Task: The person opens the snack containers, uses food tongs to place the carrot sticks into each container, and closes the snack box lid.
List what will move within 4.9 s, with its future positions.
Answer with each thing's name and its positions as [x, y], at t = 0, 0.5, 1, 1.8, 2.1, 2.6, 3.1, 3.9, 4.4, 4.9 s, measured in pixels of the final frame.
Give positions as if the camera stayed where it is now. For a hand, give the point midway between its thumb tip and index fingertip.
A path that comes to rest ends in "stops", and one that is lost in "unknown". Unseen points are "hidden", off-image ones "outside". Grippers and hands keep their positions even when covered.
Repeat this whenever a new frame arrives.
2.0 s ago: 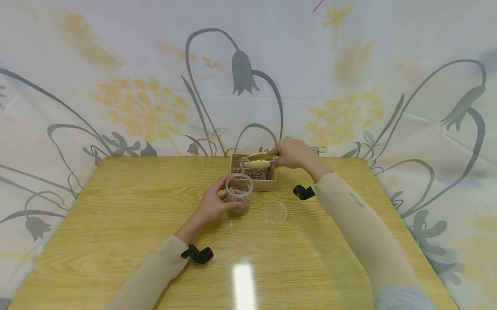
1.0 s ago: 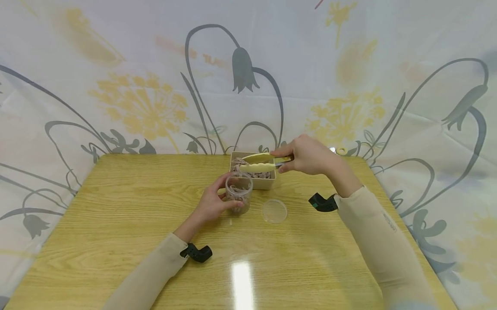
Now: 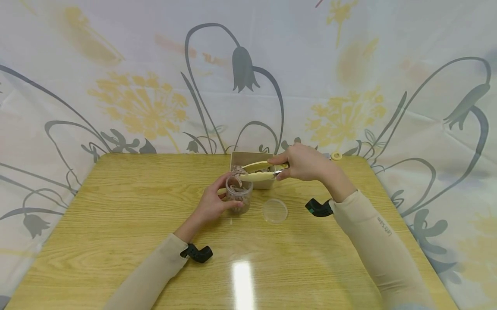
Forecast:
yellow-tipped metal food tongs: [283, 168] [283, 169] [286, 166] [285, 161] [283, 161] [276, 161] stops
bunch of pale purple snack sticks: [238, 175] [239, 185] [239, 185] hidden hidden hidden hidden hidden hidden hidden
right hand: [273, 172] [273, 173] [276, 167] [279, 162] [278, 163] [275, 166] stops

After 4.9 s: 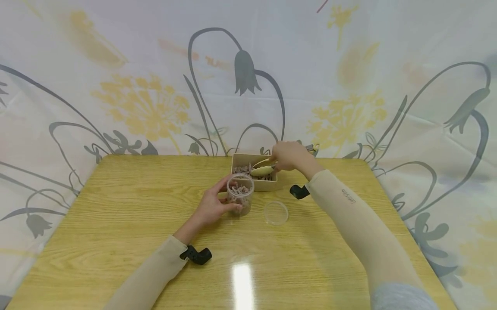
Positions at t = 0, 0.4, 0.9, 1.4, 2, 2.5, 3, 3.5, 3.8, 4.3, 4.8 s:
yellow-tipped metal food tongs: [278, 163] [282, 159] [282, 157] [286, 155] [291, 152] [291, 161] [284, 173] [283, 174] [282, 177] [281, 173] [284, 171]
bunch of pale purple snack sticks: [252, 171] [250, 165] [246, 160] [247, 156] [250, 152] [242, 163] [237, 175] [237, 178] [236, 181] [237, 180] [240, 186]
right hand: [274, 167] [278, 162] [276, 160] [278, 157] [283, 154] [281, 163] [274, 176] [273, 179] [272, 180] [272, 177] [274, 173]

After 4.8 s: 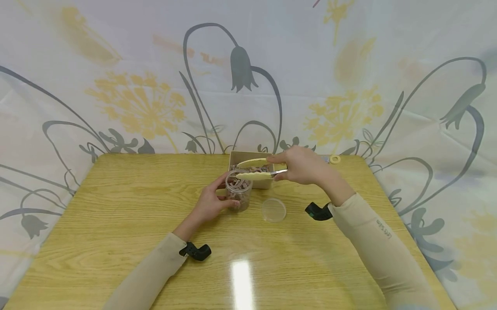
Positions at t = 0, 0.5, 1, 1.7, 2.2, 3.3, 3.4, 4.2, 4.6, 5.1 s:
yellow-tipped metal food tongs: [281, 169] [287, 161] [280, 164] [268, 162] [267, 163] [277, 159] [277, 159] [283, 157] [280, 164] [273, 166]
bunch of pale purple snack sticks: hidden hidden hidden hidden [242, 168] [246, 159] [245, 159] [245, 158] [237, 170] [235, 176]
right hand: [272, 171] [279, 162] [271, 166] [263, 167] [264, 166] [273, 162] [273, 162] [276, 161] [271, 169] [264, 174]

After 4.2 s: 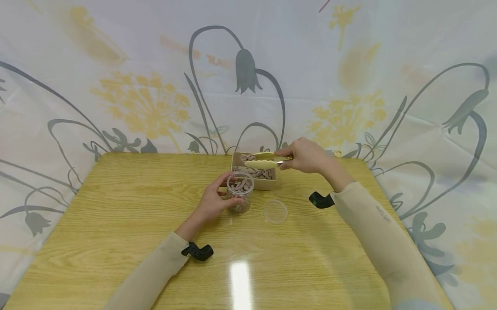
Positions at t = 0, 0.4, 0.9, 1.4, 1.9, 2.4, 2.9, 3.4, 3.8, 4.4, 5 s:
yellow-tipped metal food tongs: [286, 159] [283, 166] [276, 168] [264, 165] [255, 164] [255, 165] [261, 164] [285, 155] [315, 157] [326, 182] [325, 186]
bunch of pale purple snack sticks: [248, 159] [240, 171] [237, 177] [237, 182] [238, 186] [238, 186] [240, 187] [240, 187] [240, 187] hidden hidden
right hand: [279, 163] [274, 171] [267, 176] [263, 174] [252, 173] [251, 173] [262, 171] [278, 161] [305, 159] [321, 178] [322, 182]

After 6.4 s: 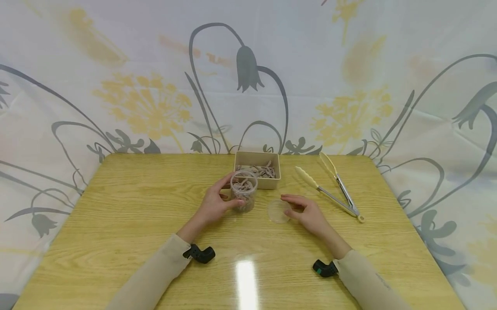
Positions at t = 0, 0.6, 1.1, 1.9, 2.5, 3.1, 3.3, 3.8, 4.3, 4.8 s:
clear round plastic lid: [280, 212] [280, 214] [279, 214] [267, 180] [244, 180] [244, 183] [246, 182] [254, 192] stops
left hand: [243, 186] [243, 187] [242, 187] [243, 187] [242, 188] [246, 191] [245, 192] [247, 200] stops
right hand: [285, 203] [278, 213] [278, 212] [267, 182] [244, 181] [243, 184] [245, 185] [255, 190] [257, 194] [258, 186]

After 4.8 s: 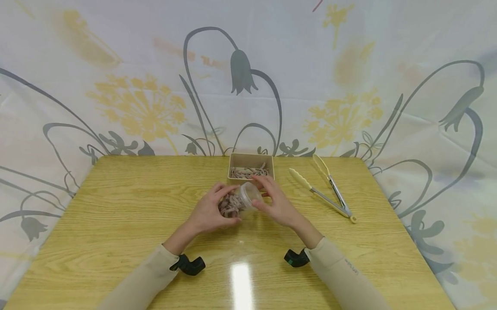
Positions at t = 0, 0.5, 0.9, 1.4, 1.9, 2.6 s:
clear plastic jar: [237, 201] [238, 204] [237, 205] [237, 206] [237, 212] [238, 201]
right hand: [252, 187] [251, 194] [256, 199] [255, 201] [253, 205] [253, 197]

